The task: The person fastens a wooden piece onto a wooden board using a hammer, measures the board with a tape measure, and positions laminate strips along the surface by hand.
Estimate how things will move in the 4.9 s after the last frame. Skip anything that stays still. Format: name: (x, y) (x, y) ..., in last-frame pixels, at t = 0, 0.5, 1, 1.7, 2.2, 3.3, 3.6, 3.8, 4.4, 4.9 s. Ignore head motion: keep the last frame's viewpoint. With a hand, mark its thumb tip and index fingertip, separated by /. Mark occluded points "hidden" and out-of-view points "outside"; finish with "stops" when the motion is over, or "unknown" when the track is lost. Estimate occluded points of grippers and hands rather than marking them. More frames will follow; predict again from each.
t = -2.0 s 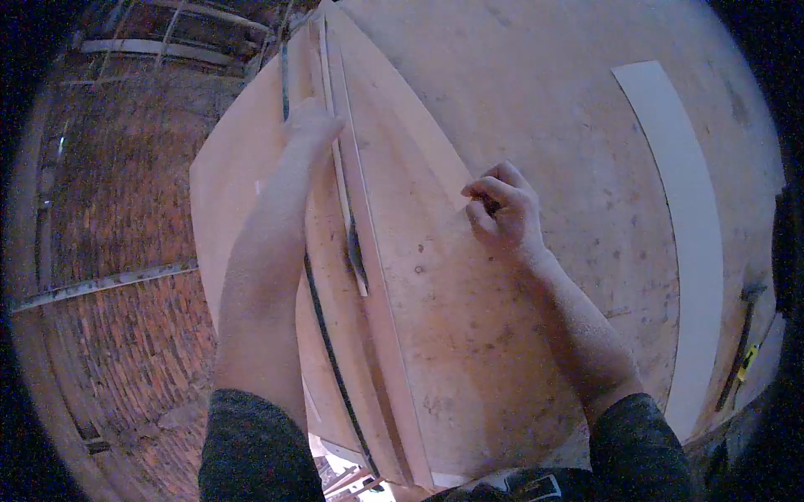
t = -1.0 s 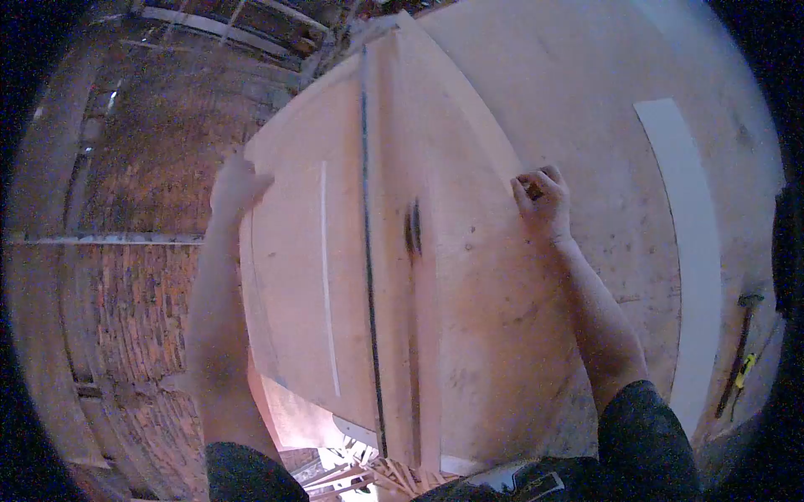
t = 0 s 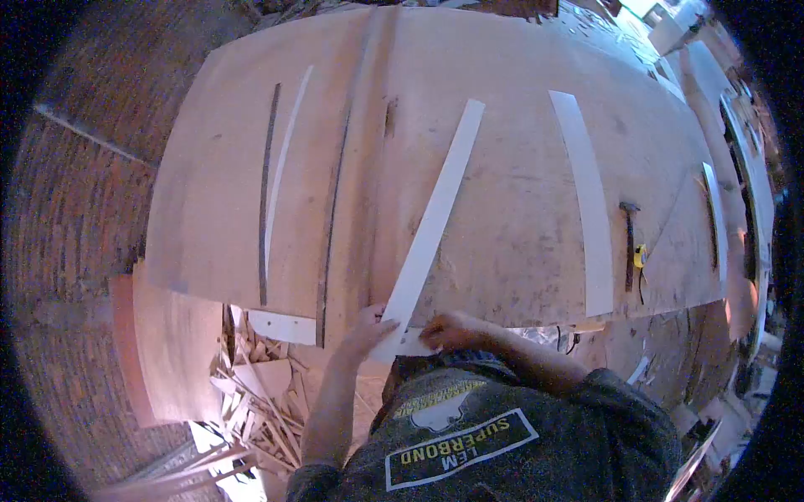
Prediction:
wide white laminate strip: (436, 216) (410, 263) (387, 278) (384, 267) (386, 233) (394, 200) (395, 193) (396, 184) (398, 161) (401, 149)
left hand: (400, 322)/(400, 316) (386, 393)/(381, 384) (379, 404)/(376, 401) (370, 390)/(370, 389) (383, 373)/(366, 345) (389, 325)/(368, 305) (388, 309)/(365, 290) (389, 298)/(366, 280) (393, 284)/(379, 254) (381, 269)/(386, 260)
right hand: (429, 348)/(423, 340) (419, 284)/(417, 264) (397, 301)/(402, 268) (394, 284)/(400, 248) (398, 248)/(403, 214) (388, 289)/(396, 258) (386, 274)/(394, 245) (385, 263)/(391, 235) (390, 231)/(397, 202) (394, 210)/(400, 183)

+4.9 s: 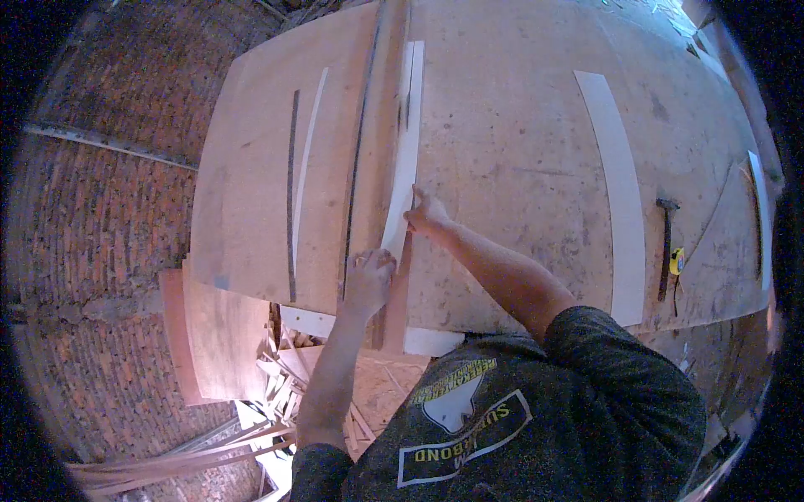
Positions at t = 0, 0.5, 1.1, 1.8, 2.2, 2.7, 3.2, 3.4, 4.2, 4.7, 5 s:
wide white laminate strip: (407, 153) (408, 141) (412, 123) (413, 91) (415, 81) (416, 68) (422, 58) (444, 50) (478, 49) stops
left hand: (387, 275)/(392, 266) (397, 250)/(396, 246) (403, 231)/(401, 222) (365, 340)/(353, 327) (362, 374)/(351, 364) (378, 392)/(364, 380) (367, 384)/(356, 375) (306, 323)/(305, 319) (419, 53)/(411, 52) (412, 63)/(399, 58) (412, 61)/(400, 57)
right hand: (407, 214)/(414, 185) (403, 257)/(405, 242) (412, 229)/(413, 219) (416, 179)/(415, 174) (417, 161)/(416, 158) (417, 142)/(417, 136) (421, 128)/(422, 123) (457, 113)/(456, 108) (501, 115)/(500, 109) stops

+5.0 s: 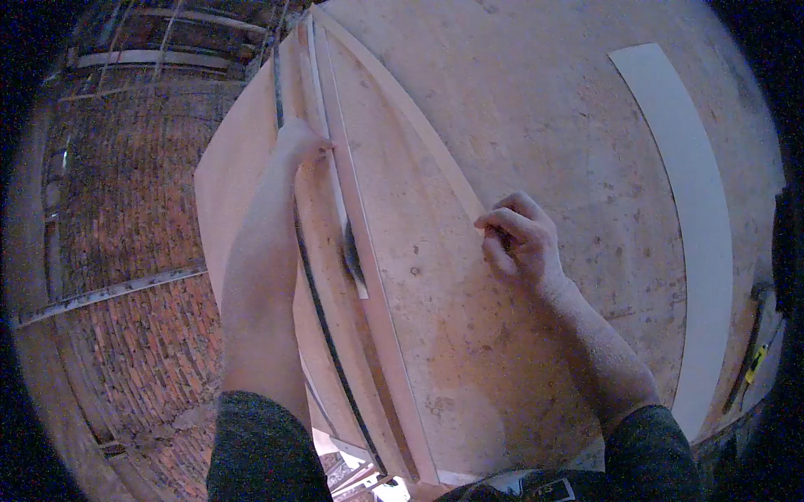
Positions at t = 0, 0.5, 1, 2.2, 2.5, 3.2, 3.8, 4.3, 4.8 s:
wide white laminate strip: (411, 113) (415, 116) (394, 102) (440, 469) (426, 451) (405, 438) (400, 432) (387, 426) (384, 411)
narrow white laminate strip: (334, 169) (249, 208) (208, 300) (301, 362) stops
left hand: (333, 145)/(318, 144) (250, 118)/(242, 128) (213, 360)/(207, 365) outside outside/(438, 501) outside/(416, 497) outside/(406, 498) outside/(397, 498) (405, 498)/(392, 489)
right hand: (498, 234)/(486, 224) (494, 229)/(487, 220) (489, 222)/(490, 215) (433, 465)/(436, 441) (426, 454)/(423, 437) (411, 429)/(411, 413) (408, 419)/(408, 402) (397, 403)/(400, 384) (392, 386)/(396, 364)

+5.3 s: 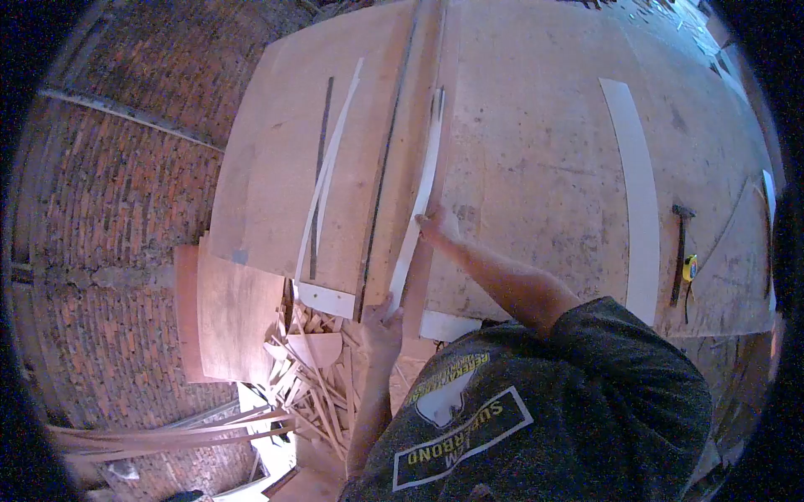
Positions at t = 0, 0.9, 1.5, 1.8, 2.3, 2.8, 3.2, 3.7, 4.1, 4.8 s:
wide white laminate strip: (423, 196) (426, 181) (429, 166) (431, 155) (437, 135) (436, 127) (439, 122) (438, 120) (442, 106) (444, 93)
left hand: (403, 313)/(391, 296) (402, 288)/(392, 270) (409, 256)/(397, 240) (411, 246)/(400, 230) (420, 212)/(415, 219) (415, 245)/(415, 218) (415, 235)/(422, 216) (417, 215)/(422, 211) (423, 198)/(425, 195) (423, 180)/(422, 182)
right hand: (419, 217)/(430, 196) (420, 200)/(431, 184) (423, 181)/(433, 163) (423, 187)/(434, 165) (417, 208)/(426, 192) (426, 196)/(431, 182) (431, 181)/(436, 167) (421, 213)/(428, 199) (429, 193)/(432, 179) (433, 175)/(434, 169)

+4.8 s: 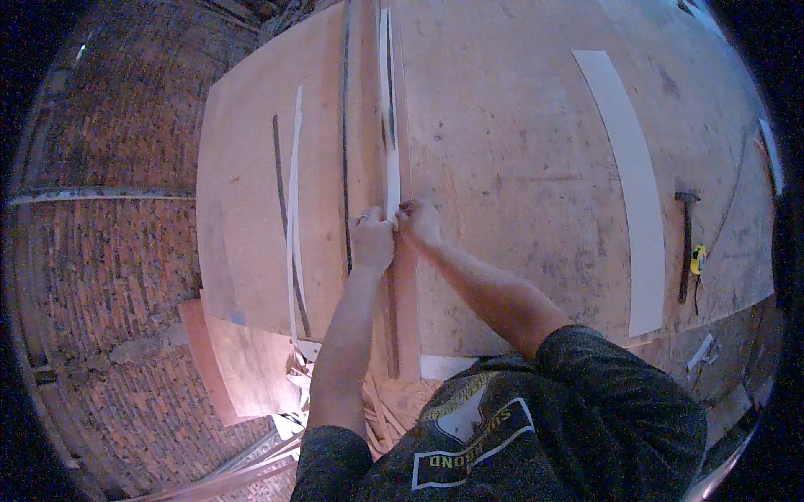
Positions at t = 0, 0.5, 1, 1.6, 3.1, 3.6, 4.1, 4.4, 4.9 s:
wide white laminate strip: (391, 118) (391, 103) (389, 94) (382, 73) (591, 480) (403, 312) (399, 316) (396, 311) (392, 300)
left hand: (389, 229)/(389, 230) (389, 215)/(387, 215) (386, 197)/(384, 197) (358, 168)/(357, 169) (392, 461)/(416, 404) (391, 402)/(391, 400) (405, 388)/(405, 388) (395, 377)/(398, 378) (387, 365)/(393, 372)
right hand: (400, 216)/(401, 208) (400, 211)/(400, 202) (394, 194)/(395, 189) (369, 163)/(368, 154) unknown

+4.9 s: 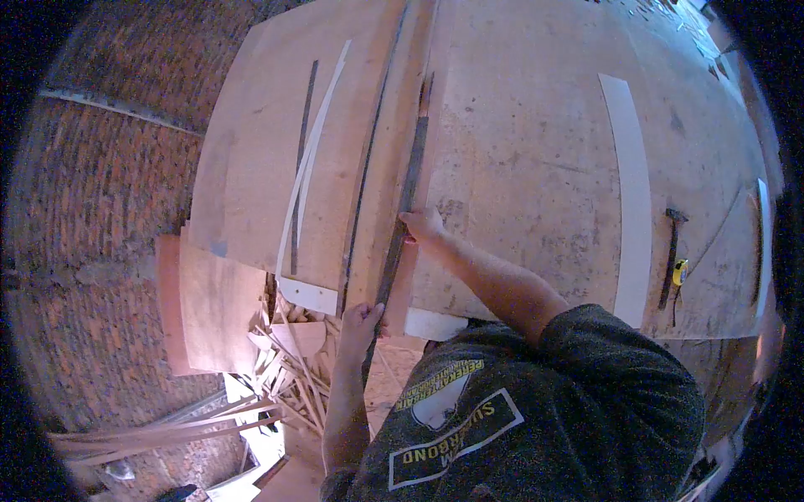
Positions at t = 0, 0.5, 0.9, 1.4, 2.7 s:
wide white laminate strip: (397, 243) (401, 217) (405, 200) (402, 195) (282, 283)
left hand: (381, 305)/(384, 316) (387, 276)/(387, 289) (390, 254)/(392, 268) (390, 240)/(392, 252) (300, 366)/(304, 364)
right hand: (400, 215)/(404, 223) (405, 191)/(408, 200) (404, 173)/(409, 177) (407, 161)/(410, 170) (414, 302)/(410, 298)

